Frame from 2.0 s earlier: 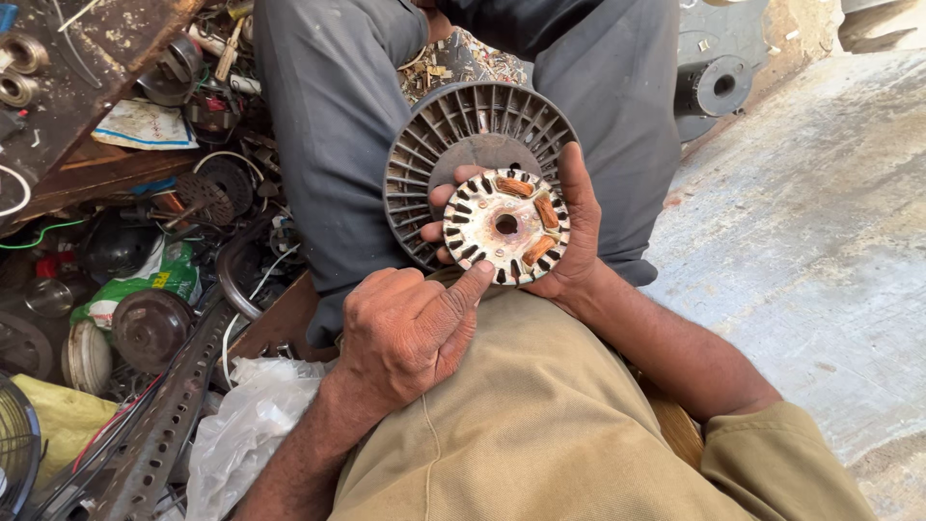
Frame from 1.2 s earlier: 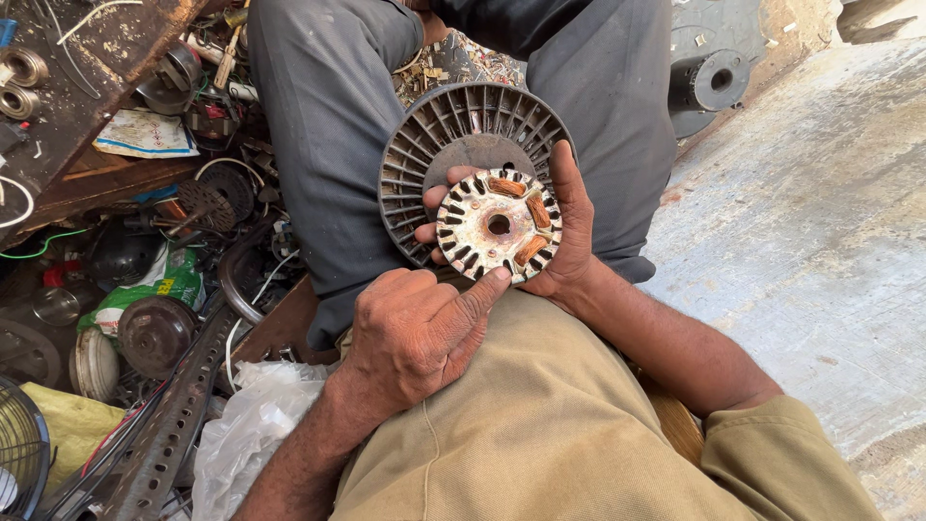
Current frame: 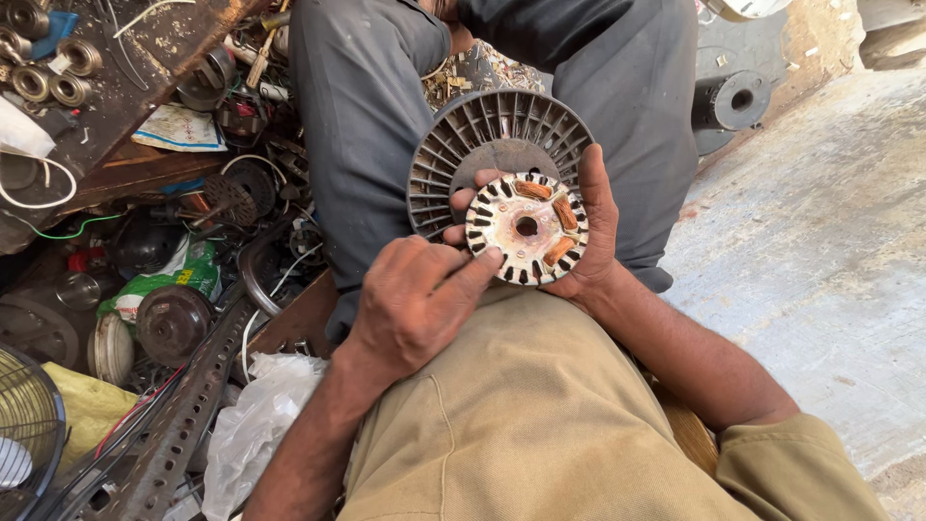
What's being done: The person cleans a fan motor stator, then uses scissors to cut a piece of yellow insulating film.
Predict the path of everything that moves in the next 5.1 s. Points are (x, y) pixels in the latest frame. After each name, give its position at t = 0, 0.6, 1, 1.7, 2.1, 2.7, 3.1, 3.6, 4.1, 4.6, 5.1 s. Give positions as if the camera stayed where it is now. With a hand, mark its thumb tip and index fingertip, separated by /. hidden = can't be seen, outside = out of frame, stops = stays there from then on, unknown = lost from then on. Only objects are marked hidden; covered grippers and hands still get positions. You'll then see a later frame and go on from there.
round slotted fan motor stator with copper coils: (527, 229) (526, 224) (531, 226) (529, 229) (532, 229) (513, 279) (476, 250) (501, 252) (500, 279) (492, 292) (517, 224)
left hand: (484, 277)/(495, 254) (509, 299)/(504, 262) (492, 328)/(514, 293) (481, 330)/(507, 300) (483, 297)/(484, 261) (521, 356)/(513, 202) (516, 313)/(440, 191) (515, 323)/(449, 191) (535, 316)/(454, 267) (548, 343)/(450, 198) (511, 311)/(452, 215)
right hand: (601, 147)/(479, 175) (593, 158)/(480, 158) (603, 165)/(481, 158) (601, 163)/(476, 162) (603, 165)/(480, 160) (555, 195)/(468, 184) (532, 297)/(473, 192) (515, 326)/(512, 167) (504, 359)/(499, 166) (560, 338)/(468, 181) (597, 180)/(503, 189)

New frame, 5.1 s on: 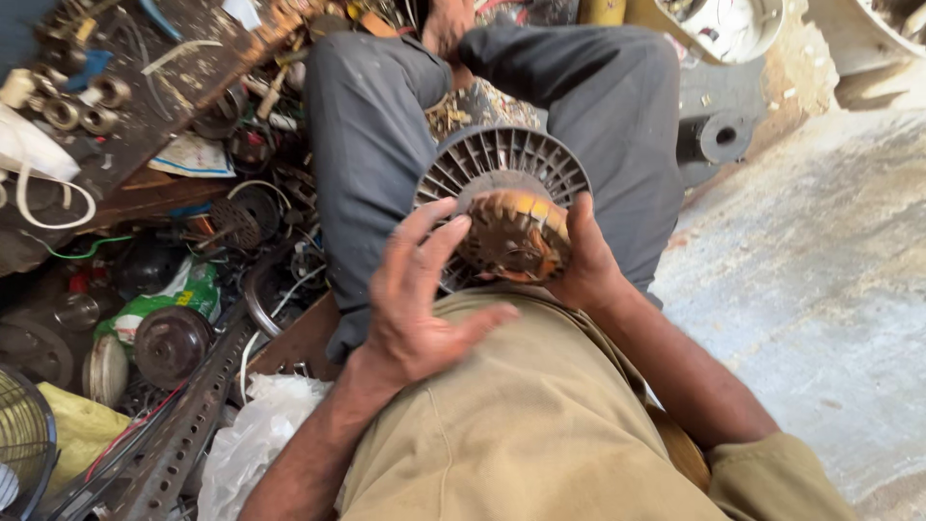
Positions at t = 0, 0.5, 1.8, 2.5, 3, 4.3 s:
round slotted fan motor stator with copper coils: (517, 237) (520, 233) (514, 278) (512, 293) (509, 278) (505, 239)
left hand: (512, 312)/(460, 221) (522, 252)/(520, 226) (476, 318)/(484, 282) (457, 335)/(461, 317) (459, 317)/(462, 301) (488, 286)/(477, 261)
right hand: (590, 197)/(503, 206) (600, 184)/(506, 195) (494, 351)/(472, 215) (544, 378)/(523, 233) (532, 364)/(508, 213) (520, 269)/(508, 216)

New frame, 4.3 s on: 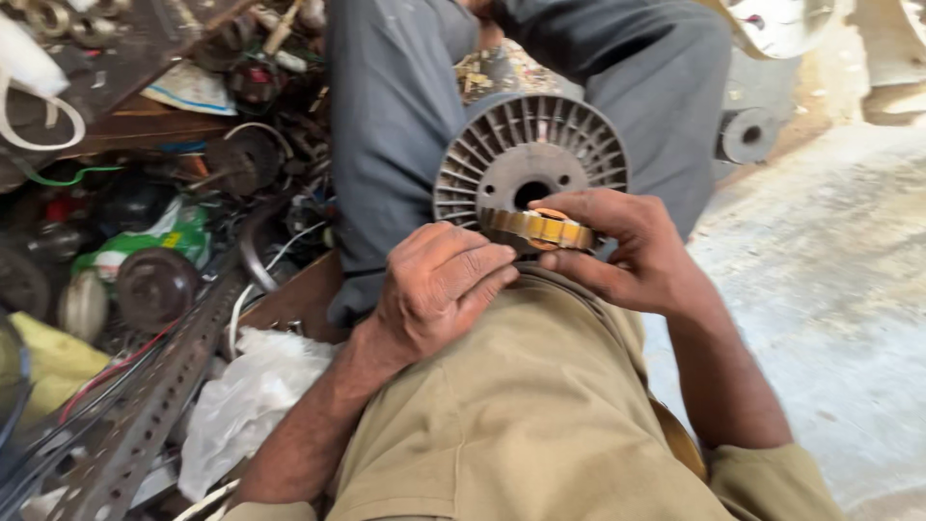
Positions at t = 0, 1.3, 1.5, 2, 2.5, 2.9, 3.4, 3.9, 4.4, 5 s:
round slotted fan motor stator with copper coils: (537, 230) (536, 253) (539, 254) (539, 228) (538, 231) (537, 234) (534, 239) (539, 248) (557, 218) (557, 198)
left hand: (514, 278)/(509, 251) (538, 244)/(526, 232) (542, 241)/(533, 228) (515, 267)/(511, 234) (526, 266)/(530, 258) (532, 264)/(524, 265) (535, 263)/(520, 269) (478, 246)/(472, 201) (512, 232)/(513, 197) (558, 306)/(568, 233)
right hand: (548, 264)/(542, 206) (546, 290)/(531, 230) (546, 293)/(534, 234) (557, 269)/(539, 212) (555, 271)/(538, 216) (555, 277)/(536, 218) (555, 287)/(533, 225) (565, 287)/(541, 230) (679, 195)/(561, 151) (656, 209)/(544, 147)

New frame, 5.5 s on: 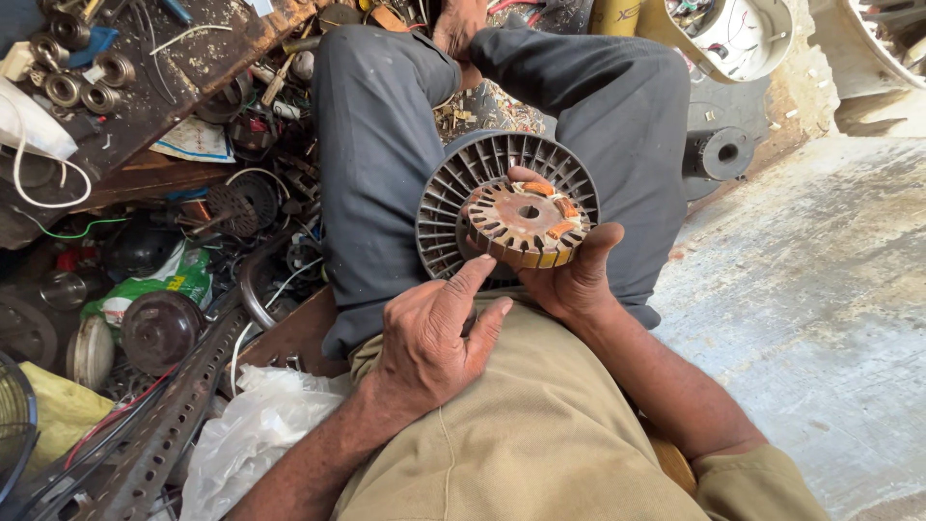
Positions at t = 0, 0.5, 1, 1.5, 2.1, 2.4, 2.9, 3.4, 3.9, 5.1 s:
round slotted fan motor stator with copper coils: (528, 220) (526, 222) (522, 222) (523, 219) (526, 219) (526, 219) (531, 213) (519, 169) (514, 170) (484, 171)
left hand: (505, 308)/(482, 254) (511, 322)/(520, 281) (512, 296)/(492, 234) (532, 309)/(542, 256) (534, 309)/(548, 263) (537, 326)/(544, 291) (511, 236)/(526, 203) (487, 186)/(481, 152) (479, 182)/(473, 149) (441, 182)/(438, 158)
right hand: (624, 235)/(513, 173) (627, 232)/(512, 173) (621, 233)/(511, 174) (625, 231)/(512, 170) (621, 227)/(513, 171) (622, 229)/(514, 169) (623, 209)/(508, 168) (603, 190)/(502, 171) (604, 194)/(503, 172) (597, 223)/(506, 186)

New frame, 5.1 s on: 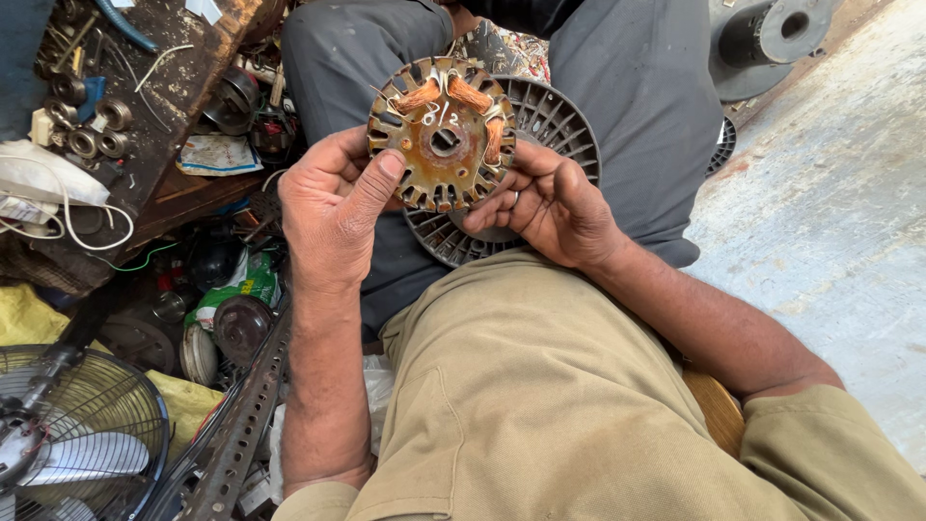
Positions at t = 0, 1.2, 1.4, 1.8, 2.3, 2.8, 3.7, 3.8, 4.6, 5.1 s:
round slotted fan motor stator with copper coils: (441, 136) (507, 184) (510, 181) (519, 170) (509, 175) (501, 181) (500, 184) (501, 175) (506, 187) (511, 181)
left hand: (393, 160)/(392, 133) (479, 232)/(486, 204) (481, 236)/(497, 207) (500, 230)/(511, 201) (492, 225)/(495, 198) (489, 210)/(473, 168) (331, 394)/(292, 354) (334, 400)/(301, 362) (277, 356)/(253, 334) (433, 251)/(408, 203)
right hand: (575, 167)/(480, 145) (606, 153)/(490, 112) (624, 133)/(492, 106) (619, 110)/(500, 104) (595, 156)/(489, 115) (587, 148)/(476, 150) (576, 155)/(466, 170) (582, 147)/(469, 161) (580, 154)/(472, 167) (593, 158)/(486, 162)

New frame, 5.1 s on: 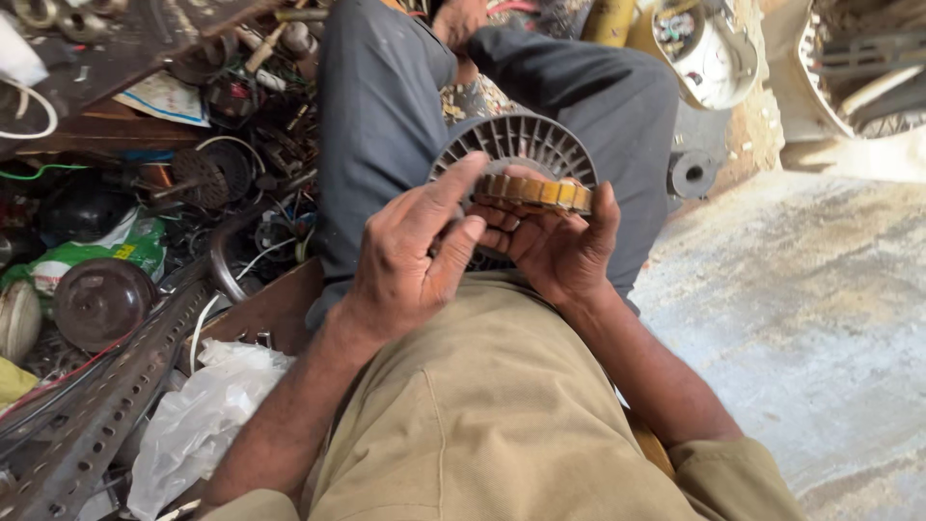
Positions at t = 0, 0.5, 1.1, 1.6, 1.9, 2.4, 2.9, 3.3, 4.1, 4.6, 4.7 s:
round slotted fan motor stator with copper coils: (534, 195) (529, 227) (547, 225) (544, 222) (543, 222) (543, 221) (544, 222) (545, 221) (552, 240) stops
left hand: (478, 228)/(485, 175) (496, 272)/(514, 251) (512, 293)/(539, 267) (512, 286)/(536, 261) (515, 283)/(537, 261) (513, 283)/(536, 262) (516, 284)/(537, 262) (515, 284)/(539, 262) (514, 251)/(518, 224) (483, 235)/(498, 214) (488, 250)/(502, 230)
right hand: (614, 192)/(510, 175) (600, 233)/(507, 166) (620, 220)/(516, 163) (611, 209)/(516, 168) (609, 207)/(518, 167) (609, 203)/(517, 166) (610, 204)/(518, 167) (612, 201)/(517, 168) (622, 193)/(516, 186) stops

